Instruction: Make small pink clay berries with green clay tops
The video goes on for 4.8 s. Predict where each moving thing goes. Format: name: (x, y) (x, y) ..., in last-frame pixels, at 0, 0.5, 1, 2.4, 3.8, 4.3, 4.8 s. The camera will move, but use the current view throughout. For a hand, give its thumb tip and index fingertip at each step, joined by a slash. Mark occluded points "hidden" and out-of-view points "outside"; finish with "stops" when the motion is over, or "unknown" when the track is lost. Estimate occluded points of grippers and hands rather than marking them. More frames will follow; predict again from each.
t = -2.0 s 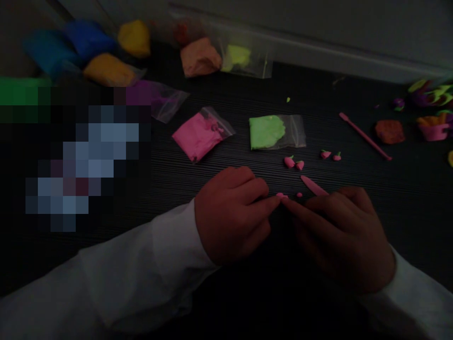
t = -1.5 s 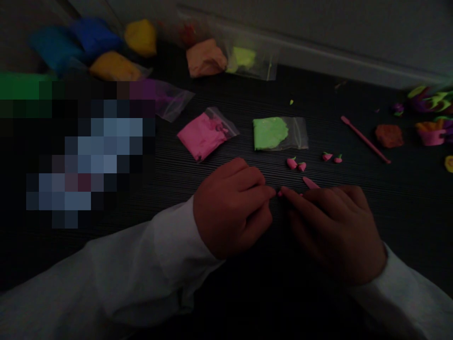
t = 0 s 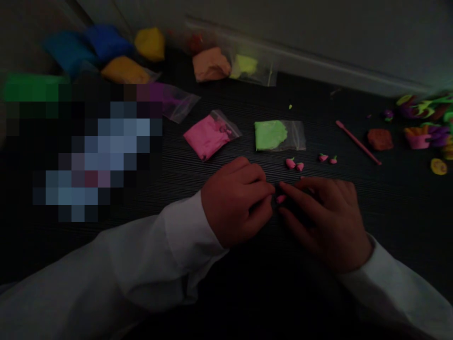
flattened pink clay piece: (281, 199) (284, 192) (282, 184) (287, 186) (387, 158) (355, 153) (306, 171)
left hand: (273, 198)/(274, 197) (281, 195)/(285, 186) (274, 182)/(276, 176) (278, 184)/(281, 189) (293, 205)/(294, 199) (311, 196)/(306, 193) (298, 177)/(286, 175)
right hand: (287, 211)/(283, 186) (287, 201)/(287, 186) (288, 201)/(282, 176) (283, 203)/(288, 177) (360, 164)/(385, 163) (348, 157)/(339, 147) (305, 176)/(296, 171)

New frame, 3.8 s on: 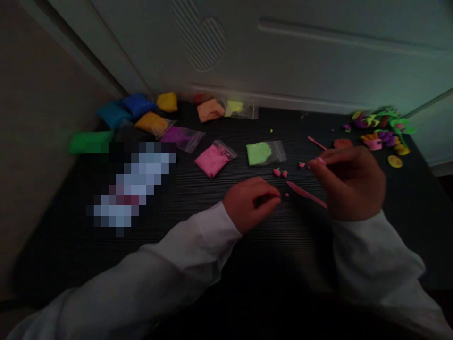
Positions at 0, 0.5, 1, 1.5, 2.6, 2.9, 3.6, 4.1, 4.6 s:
flattened pink clay piece: (319, 161) (309, 159) (281, 174) (279, 175) (277, 172) (276, 167) (279, 173) (280, 178) (279, 172)
left hand: (280, 201)/(281, 197) (293, 193)/(291, 193) (278, 180)/(271, 180) (275, 176)/(274, 175) (280, 175)/(280, 170) (275, 170)/(277, 167) (280, 174)/(283, 168) (283, 179)/(283, 178) (279, 172)/(278, 173)
right hand: (314, 166)/(326, 163) (309, 163)/(304, 156) (283, 178)/(278, 176) (280, 185)/(278, 170) (281, 180)/(275, 171) (280, 184)/(280, 179) (289, 179)/(281, 165) (283, 182)/(274, 172) (325, 159)/(322, 154)

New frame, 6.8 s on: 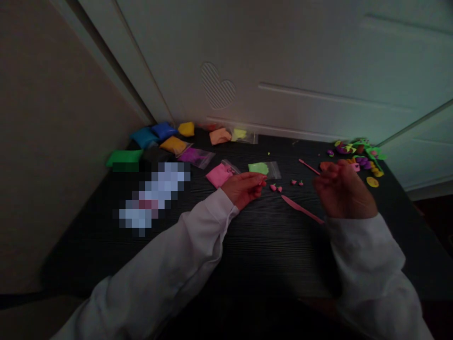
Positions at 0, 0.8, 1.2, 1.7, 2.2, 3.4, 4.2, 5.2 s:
flattened pink clay piece: (265, 178) (274, 189) (275, 192) (274, 189) (275, 188) (272, 185) stops
left hand: (263, 178)/(265, 178) (275, 192)/(273, 190) (278, 193)/(275, 195) (279, 191)/(275, 192) (278, 190)/(275, 192) (274, 186)/(271, 187) stops
right hand: (345, 167)/(343, 163) (280, 197)/(277, 184) (279, 199)/(273, 194) (292, 187)/(291, 181) (299, 183)/(295, 182) (314, 179)/(307, 189) (309, 183)/(307, 192) (304, 181)/(297, 188)

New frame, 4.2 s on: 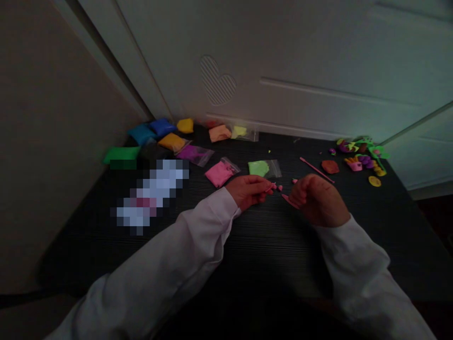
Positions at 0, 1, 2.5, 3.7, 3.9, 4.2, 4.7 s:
flattened pink clay piece: (271, 184) (271, 184) (263, 177) stops
tiny pink clay bit: hidden (298, 184) (260, 214) (261, 210) (261, 210) (261, 210) (270, 200)
left hand: (273, 185)/(272, 187) (272, 184)/(271, 186) (264, 175)/(264, 178) stops
right hand: (309, 183)/(307, 192) (305, 181)/(297, 188) (262, 218)/(258, 213) (271, 225)/(262, 212) (278, 216)/(271, 204) (271, 214)/(265, 206) (275, 205)/(271, 204)

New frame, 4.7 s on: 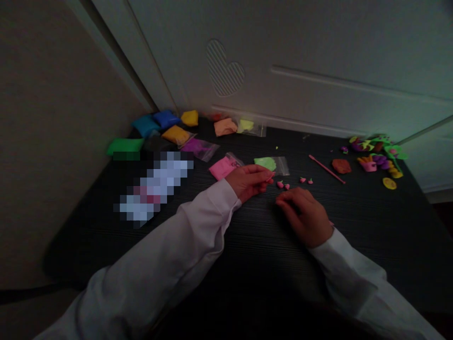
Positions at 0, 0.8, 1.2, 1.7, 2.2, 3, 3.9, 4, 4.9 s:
tiny pink clay bit: (277, 199) (289, 198) (267, 211) (268, 211) (271, 210) (271, 211) (272, 209) stops
right hand: (282, 204)/(278, 203) (291, 204)/(289, 208) (275, 215)/(267, 209) (275, 231)/(266, 213) (280, 222)/(269, 209) (284, 220)/(273, 211) stops

